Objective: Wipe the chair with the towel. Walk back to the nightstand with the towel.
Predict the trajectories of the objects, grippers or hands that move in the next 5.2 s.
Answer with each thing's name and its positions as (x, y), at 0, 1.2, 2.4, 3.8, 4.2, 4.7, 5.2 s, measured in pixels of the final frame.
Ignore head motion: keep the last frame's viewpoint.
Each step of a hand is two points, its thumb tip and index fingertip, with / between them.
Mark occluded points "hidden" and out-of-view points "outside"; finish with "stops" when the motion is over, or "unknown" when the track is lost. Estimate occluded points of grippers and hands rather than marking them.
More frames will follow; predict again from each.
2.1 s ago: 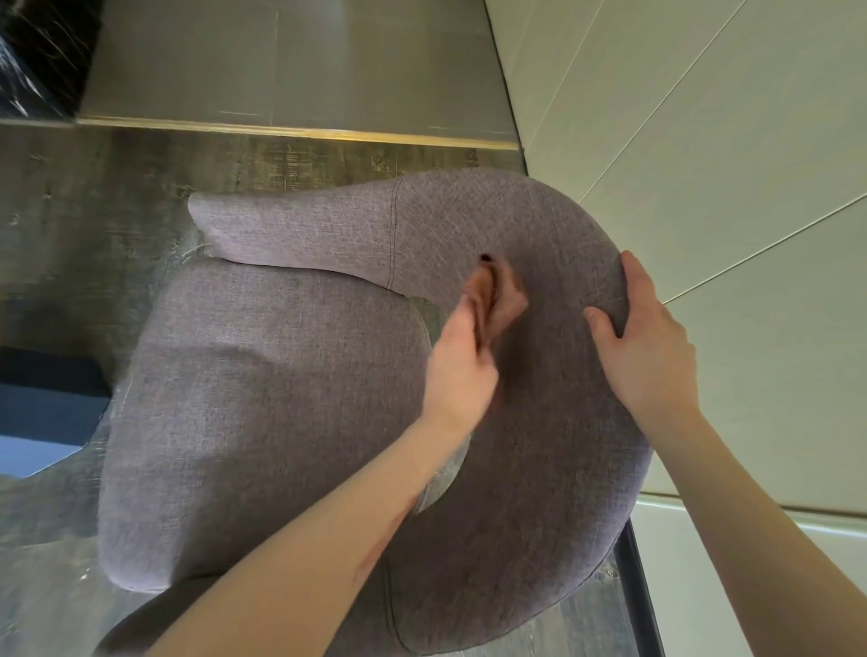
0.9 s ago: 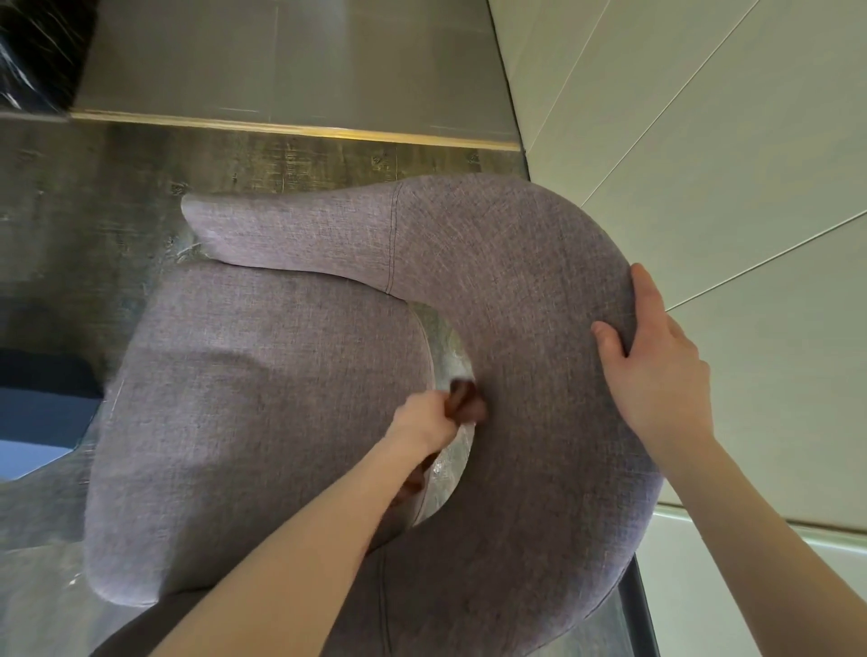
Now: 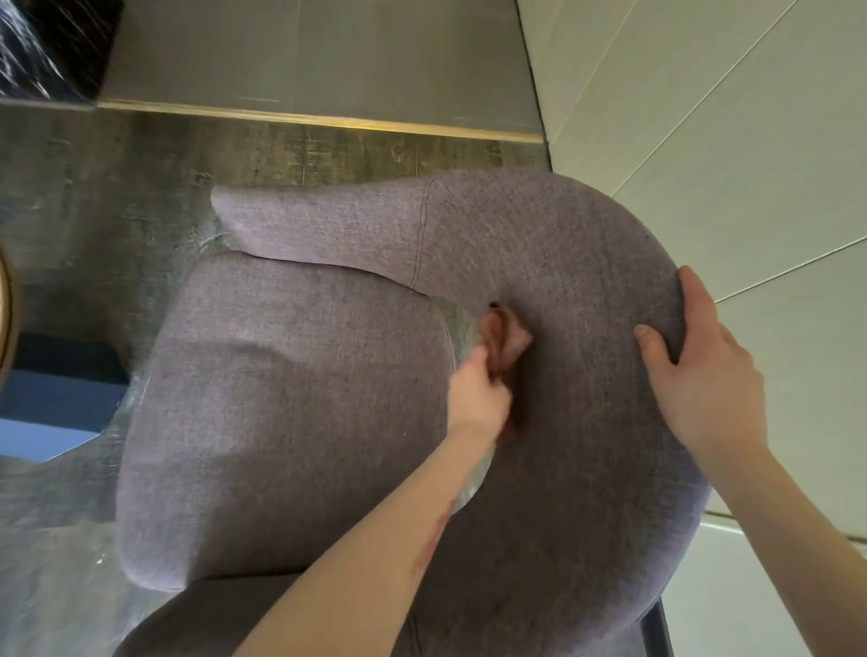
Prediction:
reddish-brown towel: (503, 344) (477, 455) (559, 423) (466, 268) hidden hidden hidden
left hand: (490, 382)/(491, 340) (475, 467)/(465, 455) (520, 467)/(572, 398) (463, 245)/(450, 187) unknown
right hand: (642, 327)/(682, 264) (643, 325)/(678, 264) (646, 327)/(685, 264) (702, 274)/(721, 222) unknown

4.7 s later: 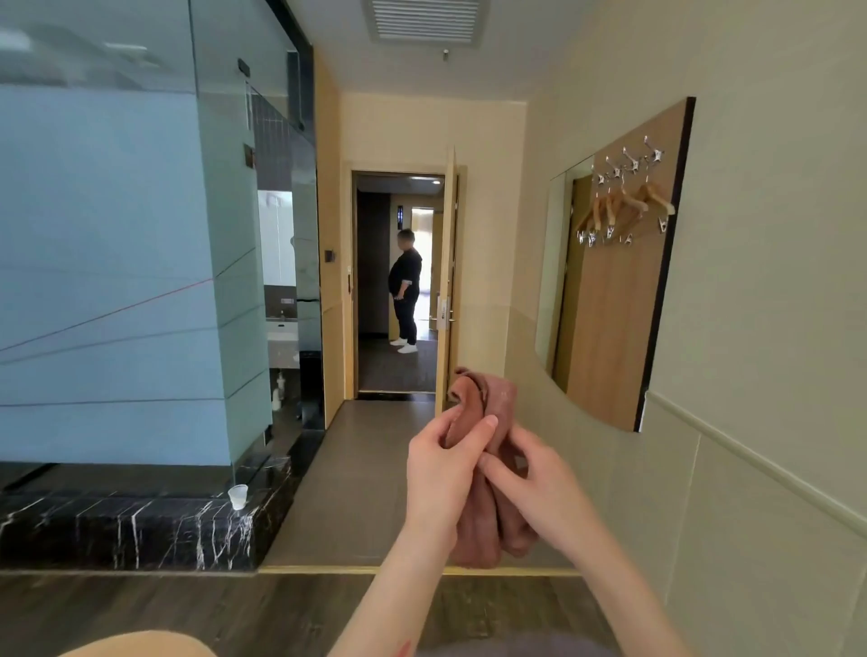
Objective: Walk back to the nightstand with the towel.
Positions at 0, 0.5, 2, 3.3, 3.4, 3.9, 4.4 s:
reddish-brown towel: (488, 463) (473, 453) hidden hidden hidden hidden hidden
left hand: (495, 418)/(487, 402) (447, 419)/(439, 400) unknown
right hand: (473, 448)/(467, 425) (529, 404)/(510, 396) unknown

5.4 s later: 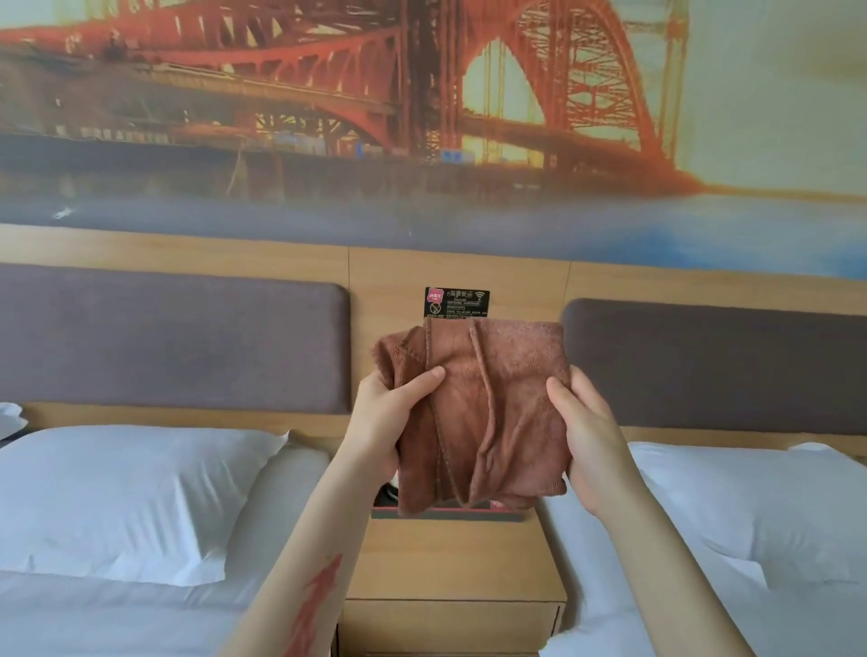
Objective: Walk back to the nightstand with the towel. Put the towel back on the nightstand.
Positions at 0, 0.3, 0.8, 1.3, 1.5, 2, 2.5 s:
reddish-brown towel: (478, 413) (461, 338) (481, 325) (489, 356) (485, 385) (479, 470) (476, 486)
left hand: (445, 370)/(438, 359) (438, 309)/(435, 303) (463, 299)/(460, 294) (474, 335)/(472, 331) (472, 364)/(468, 360) (464, 455)/(464, 452) (460, 472)/(451, 468)
right hand: (545, 376)/(528, 364) (509, 318)/(500, 305) (518, 307)/(518, 299) (518, 342)/(513, 338) (511, 369)/(511, 370) (500, 456)/(500, 456) (497, 474)/(502, 469)

